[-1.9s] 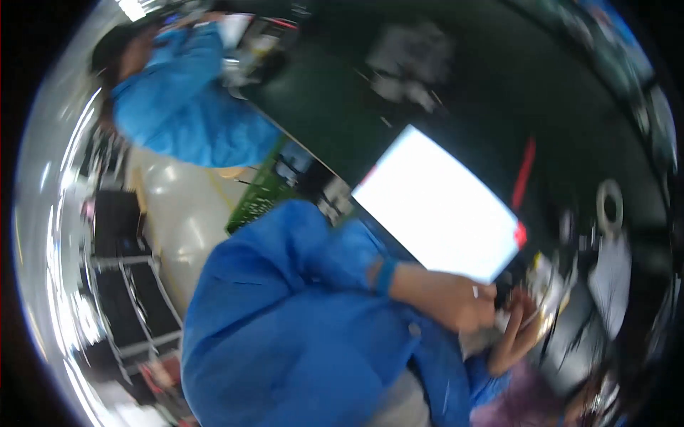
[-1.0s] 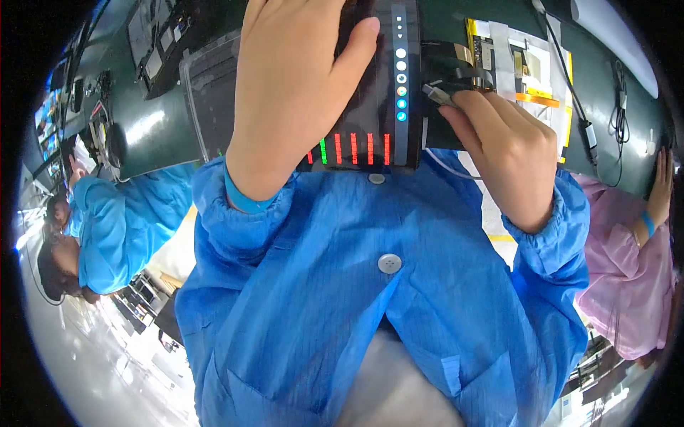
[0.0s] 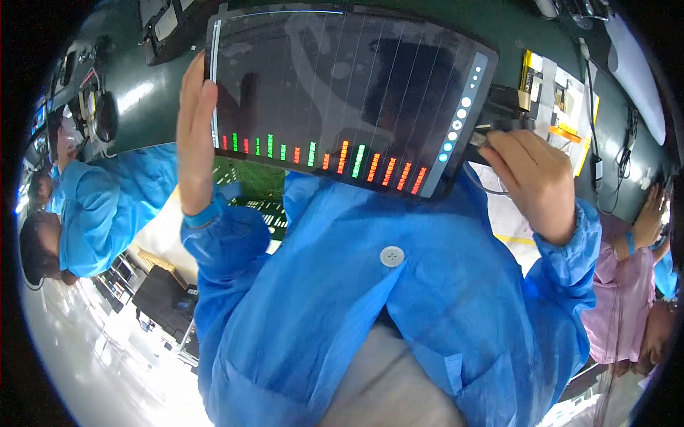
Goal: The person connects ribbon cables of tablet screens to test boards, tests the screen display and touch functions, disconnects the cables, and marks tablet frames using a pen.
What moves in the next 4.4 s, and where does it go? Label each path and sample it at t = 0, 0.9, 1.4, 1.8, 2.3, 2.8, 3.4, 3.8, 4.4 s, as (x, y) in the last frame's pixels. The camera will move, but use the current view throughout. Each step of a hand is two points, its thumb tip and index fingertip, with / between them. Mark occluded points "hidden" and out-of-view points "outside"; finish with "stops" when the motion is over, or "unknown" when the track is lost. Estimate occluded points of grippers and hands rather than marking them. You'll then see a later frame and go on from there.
tablet screen assembly with ribbon cables: (342, 101) (364, 104) (357, 106) (351, 108) (338, 93) stops
grey USB cable: (489, 190) (491, 191) (480, 190) (481, 190) (486, 192) (482, 182) (480, 180) (484, 186) (478, 150)
left hand: (201, 85)/(203, 56) (394, 87)/outside (293, 138)/(211, 76) (275, 145)/(212, 89) (450, 137)/(418, 13) (455, 149)/(487, 42) (456, 145)/(486, 39) (451, 144)/(477, 46) (203, 82)/(170, 51)
right hand: (491, 160)/(496, 144) (489, 160)/(502, 156) (494, 149)/(502, 143) (491, 148)/(502, 142) (478, 157)/(493, 150) (492, 164)/(494, 147) (490, 160)/(489, 140) (491, 165)/(496, 147) (484, 165)/(494, 167)

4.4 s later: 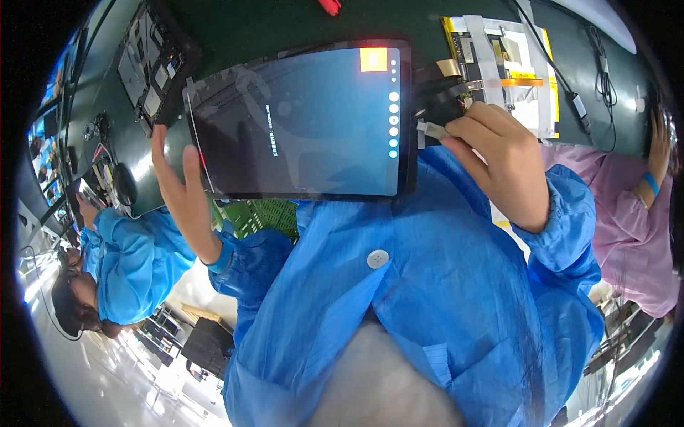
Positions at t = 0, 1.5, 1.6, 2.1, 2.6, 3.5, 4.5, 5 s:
tablet screen assembly with ribbon cables: (299, 123) (299, 123) (299, 123) (299, 123) (299, 123) (299, 123) (304, 130) (286, 135)
grey USB cable: (436, 132) (429, 129) (430, 128) (433, 127) (502, 196) (462, 172) hidden hidden
black cable with USB adapter: (578, 107) (578, 107) (578, 107) (578, 107) (578, 107) hidden (431, 142) (420, 144)
left hand: (191, 143)/(160, 124) (409, 139)/(369, 36) (405, 140)/(368, 36) (408, 139)/(373, 31) (318, 136)/(226, 60) (267, 177)/(244, 130) (222, 166)/(197, 123) (202, 188)/(179, 162)
right hand: (446, 145)/(457, 143) (447, 142)/(450, 129) (450, 146)/(449, 132) (460, 144)/(449, 126) (565, 163)/(572, 178) (461, 147)/(469, 135) (446, 154)/(453, 145) outside

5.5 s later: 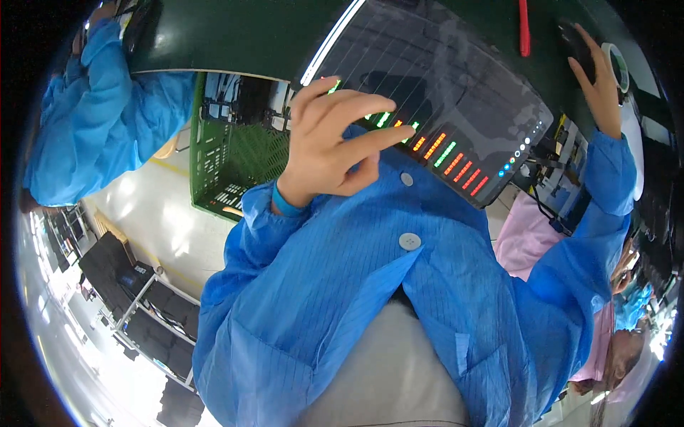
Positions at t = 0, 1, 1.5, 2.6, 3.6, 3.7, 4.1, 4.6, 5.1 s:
tablet screen assembly with ribbon cables: (430, 98) (430, 98) (430, 98) (411, 104) (414, 104) (415, 103) (417, 105) (430, 98) (434, 85)
black computer mouse: (577, 53) hidden hidden hidden hidden hidden hidden (592, 80) (579, 43)
left hand: (363, 147)/(404, 131) (523, 153)/(573, 76) (510, 149)/(558, 108) (350, 18)/outside (364, 26)/outside (365, 26)/outside (370, 34)/outside (375, 41)/outside (461, 208)/(489, 199)
right hand: (575, 57)/(580, 28) (569, 176)/(578, 166) (524, 190)/(528, 178) (521, 192)/(532, 183) (522, 185)/(533, 179) (520, 185)/(531, 180) (520, 188)/(530, 181) (521, 184)/(529, 176) (588, 57)/(587, 23)

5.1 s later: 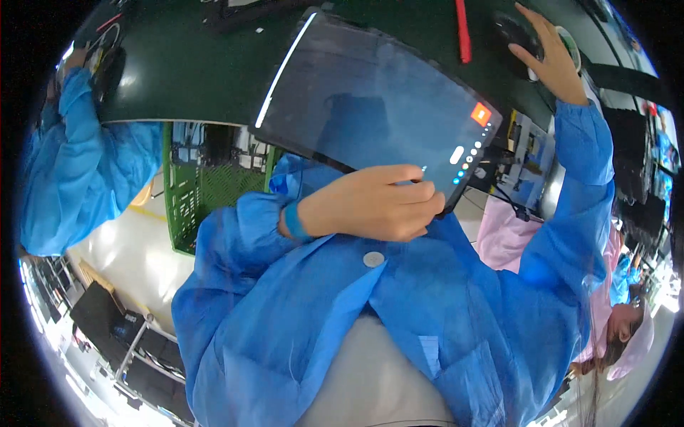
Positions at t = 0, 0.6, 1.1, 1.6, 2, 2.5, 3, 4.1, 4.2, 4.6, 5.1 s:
tablet screen assembly with ribbon cables: (376, 107) (376, 107) (376, 107) (376, 107) (376, 107) (376, 107) (376, 107) (376, 107) (376, 107) (385, 104) outside
black cable with USB adapter: (483, 181) (483, 181) (483, 181) (472, 175) (468, 175) hidden hidden (546, 201) stops
black computer mouse: (518, 34) (516, 36) (515, 55) stops
left hand: (420, 219)/(445, 206) (402, 229)/(415, 222) (443, 198)/(458, 179) (460, 173)/(490, 104) (451, 173)/(487, 105) (416, 222)/(457, 198) (479, 199)/(504, 171) (503, 129)/(541, 125) (500, 136)/(537, 111) (405, 178)/(426, 123) (232, 27)/outside
right hand: (529, 46)/(524, 11) (514, 43)/(518, 11) (539, 82)/(541, 55) (479, 183)/(486, 176) (477, 194)/(485, 183) (558, 134)/(552, 121) (500, 137)/(503, 143) (512, 184)/(513, 167) (509, 196)/(513, 176) (464, 197)/(472, 162) (551, 187)/(562, 161)

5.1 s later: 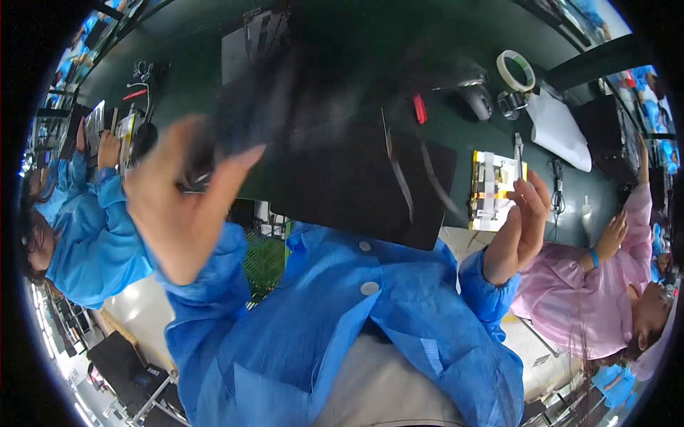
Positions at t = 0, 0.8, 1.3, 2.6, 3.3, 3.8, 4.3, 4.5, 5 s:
tablet screen assembly with ribbon cables: (310, 96) (359, 166) (359, 166) (359, 166) (363, 166) (376, 188) outside outside outside
red pen: (419, 105) (419, 105) (491, 81) (485, 261) (478, 257) (483, 256) (584, 64) outside outside
left hand: (242, 150)/(222, 112) (364, 107)/(382, 92) (263, 96)/(273, 84) (249, 148)/(253, 135) (295, 168)/(286, 117) (299, 186)/(307, 120) (260, 70)/(284, 31) (282, 85)/(298, 42) (66, 187)/(128, 35)
right hand: (516, 209)/(521, 182) (445, 120)/(442, 96) (482, 60)/(474, 42) (472, 230)/(475, 227) (477, 222)/(467, 216) (483, 223)/(492, 215) (556, 39)/(560, 35) outside outside

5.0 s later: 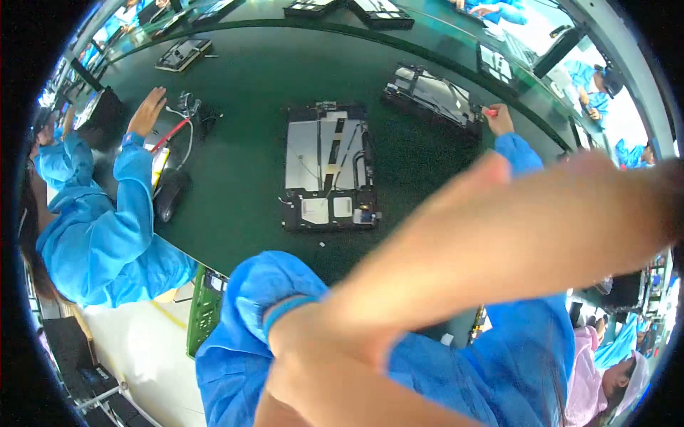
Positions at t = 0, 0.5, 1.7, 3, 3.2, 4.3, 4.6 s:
tablet screen assembly with ribbon cables: (329, 165) (329, 165) (329, 165) (405, 287) (403, 289) (393, 282) (373, 322)
red pen: (491, 111) (461, 204) (460, 214) stops
left hand: (339, 413)/(412, 309) outside/(439, 389) (279, 194)/(265, 175) (379, 317)/(396, 302) (378, 287)/(403, 270) (328, 271)/(338, 237) (369, 405)/(392, 265)
right hand: (485, 112)/(496, 110) (468, 197)/(463, 187) (534, 248)/(532, 230) (452, 303)/(464, 262) (415, 352)/(438, 304) (358, 280)/(380, 249) (438, 370)/(445, 282)

